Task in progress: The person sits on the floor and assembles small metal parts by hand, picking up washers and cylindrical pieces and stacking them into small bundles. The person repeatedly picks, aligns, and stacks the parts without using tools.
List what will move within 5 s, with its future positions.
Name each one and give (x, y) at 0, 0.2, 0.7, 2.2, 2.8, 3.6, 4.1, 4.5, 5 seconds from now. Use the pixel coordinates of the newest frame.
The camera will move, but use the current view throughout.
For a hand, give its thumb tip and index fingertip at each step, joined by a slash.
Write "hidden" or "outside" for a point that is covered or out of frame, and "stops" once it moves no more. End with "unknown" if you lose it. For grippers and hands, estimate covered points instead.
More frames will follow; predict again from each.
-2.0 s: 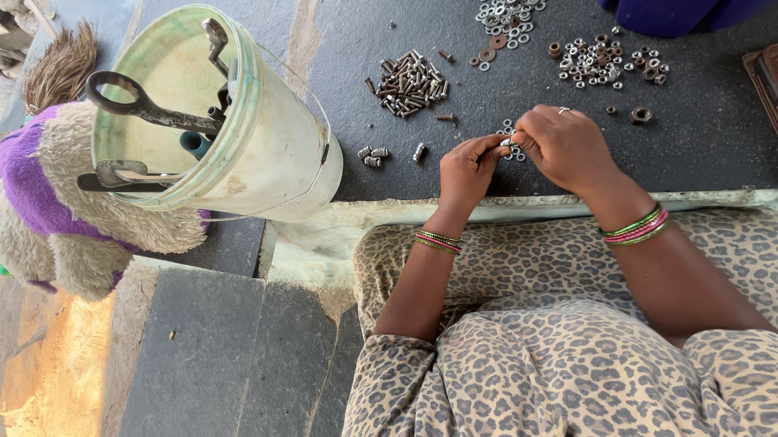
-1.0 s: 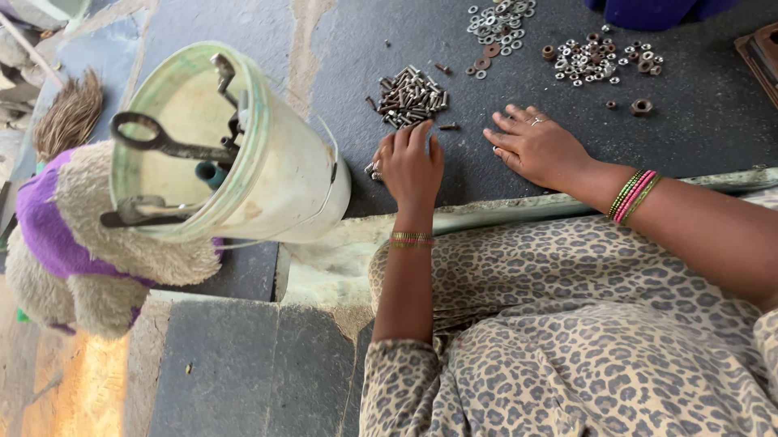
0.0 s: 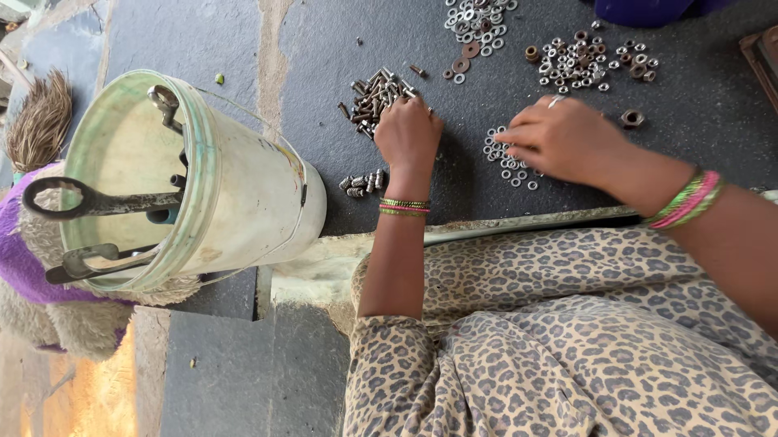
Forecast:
small steel bolt: hidden hidden (430, 125) (479, 137) (481, 139) (477, 143) (469, 145) (469, 140) (480, 145)
left hand: (430, 113)/(420, 109) (427, 118)/(427, 106) (441, 120)/(437, 115) (482, 150)/(477, 138) (478, 156)/(473, 152) (474, 156)/(468, 155) (467, 155)/(461, 155) (468, 154)/(462, 153) (479, 158)/(473, 157)
right hand: (511, 153)/(497, 137) (509, 185)/(492, 146) (527, 166)/(522, 153) (493, 131)/(486, 121) (485, 122)/(481, 112) (480, 133)/(477, 123) (478, 147)/(476, 136) (487, 124)/(497, 114) (487, 130)/(484, 114)

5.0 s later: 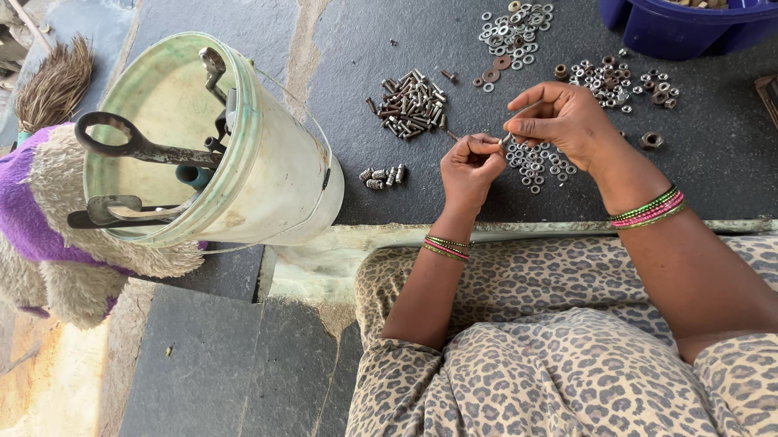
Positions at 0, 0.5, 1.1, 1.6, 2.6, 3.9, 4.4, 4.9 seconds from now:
small steel bolt: (504, 140) (504, 142) (486, 135) (472, 128) (499, 135) stops
left hand: (501, 153)/(496, 151) (500, 153)/(494, 151) (505, 143)/(502, 124) (479, 136)/(474, 120) (504, 146)/(497, 120) (503, 141)/(497, 118) (503, 142)/(496, 120) (511, 140)/(506, 117)
right hand: (515, 124)/(513, 109) (511, 129)/(509, 108) (503, 137)/(511, 117) (521, 172)/(513, 154) (509, 149)/(506, 129) (534, 155)/(531, 134) (528, 132)/(530, 124) (511, 124)/(513, 117)

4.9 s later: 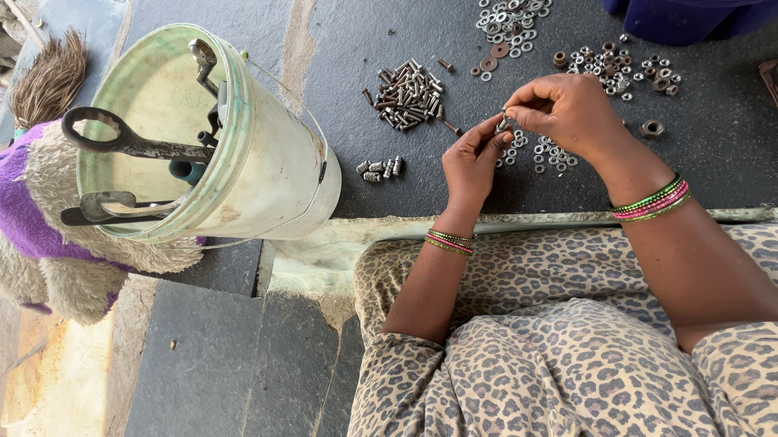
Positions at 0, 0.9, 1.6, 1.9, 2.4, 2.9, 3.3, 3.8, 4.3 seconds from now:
small steel bolt: (502, 125) (503, 126) (485, 123) (486, 122) (495, 129) stops
left hand: (510, 131)/(504, 107) (509, 136)/(506, 114) (493, 121)/(486, 97) (492, 125)/(486, 102) (503, 132)/(497, 113) stops
right hand: (510, 114)/(511, 107) (518, 109)/(518, 103) (510, 172)/(518, 159) (515, 156)/(524, 153) (503, 126)/(501, 115) (517, 129)/(517, 116) (518, 139)/(524, 129) (512, 120)/(509, 114) (490, 137)/(519, 130)

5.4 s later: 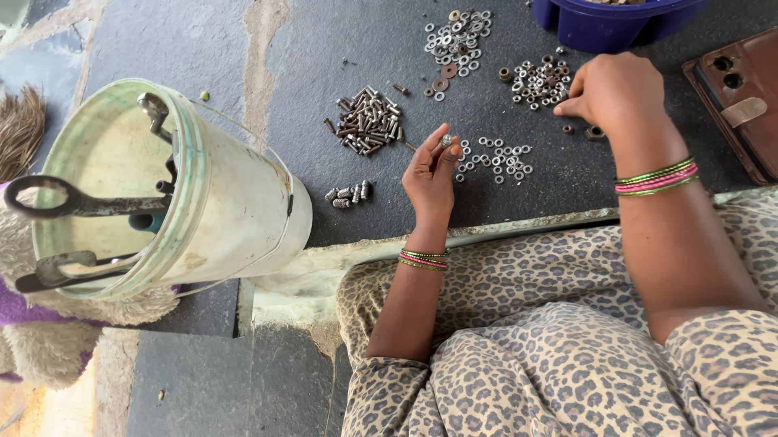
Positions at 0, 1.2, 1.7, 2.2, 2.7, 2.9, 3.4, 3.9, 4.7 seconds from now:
small steel bolt: (446, 141) (459, 144) (448, 139) (437, 134) (443, 140) (452, 143) (392, 178) (389, 177) (385, 175)
left hand: (455, 148)/(444, 128) (466, 148)/(463, 126) (466, 149)/(462, 129) (442, 142)/(438, 127) (450, 140)/(442, 126) (459, 149)/(451, 132) (398, 182)/(387, 170) (390, 140)/(381, 125) (437, 154)/(435, 134)
right hand: (559, 115)/(578, 99) (472, 140)/(462, 137) (460, 142)/(480, 135) (473, 93)/(447, 93) (448, 144)/(435, 117) (449, 136)/(438, 119) (476, 175)/(472, 114) (450, 180)/(440, 162) (499, 193)/(489, 135)

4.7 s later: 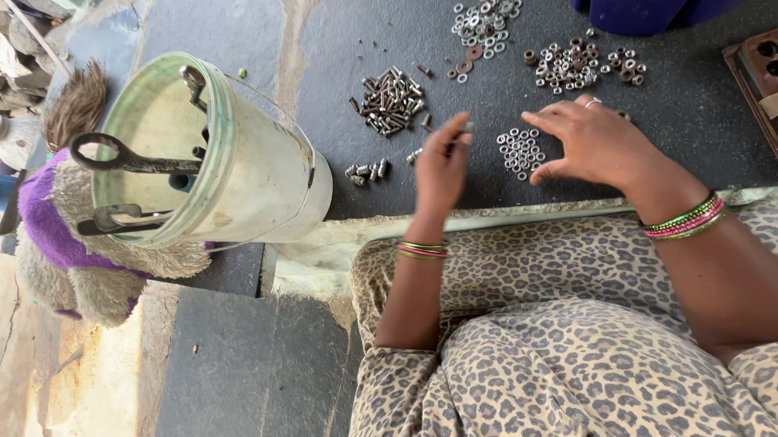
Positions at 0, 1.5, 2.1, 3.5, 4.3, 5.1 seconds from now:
small steel bolt: (467, 126) (499, 144) (498, 144) (501, 151) (501, 149) (496, 144)
left hand: (468, 136)/(467, 116) (494, 151)/(496, 139) (494, 151)/(493, 140) (501, 158)/(501, 142) (496, 160)/(497, 144) (501, 153)/(497, 133)
right hand: (528, 180)/(523, 120) (508, 145)/(509, 132) (509, 131)/(507, 123) (530, 149)/(529, 136) (509, 143)/(503, 137) (520, 148)/(520, 137)

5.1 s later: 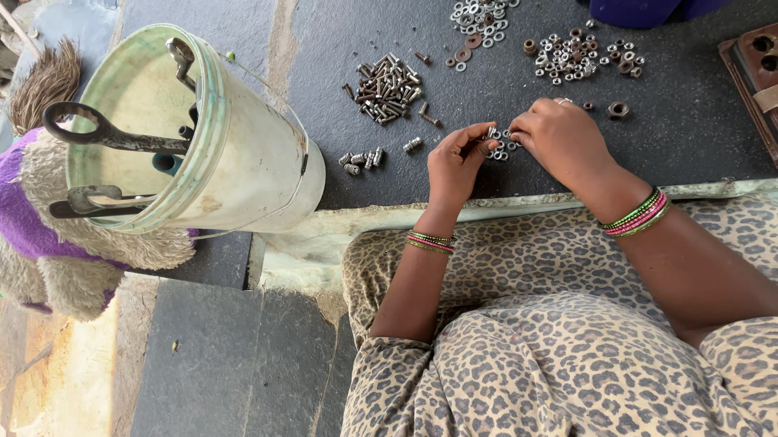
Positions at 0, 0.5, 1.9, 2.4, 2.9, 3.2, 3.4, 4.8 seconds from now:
right hand: (514, 139)/(515, 128) (518, 124)/(516, 118) (503, 123)/(499, 113) (501, 131)/(498, 119) (522, 147)/(529, 119) (522, 139)/(531, 129) (515, 132)/(516, 124) (495, 126)/(502, 116)

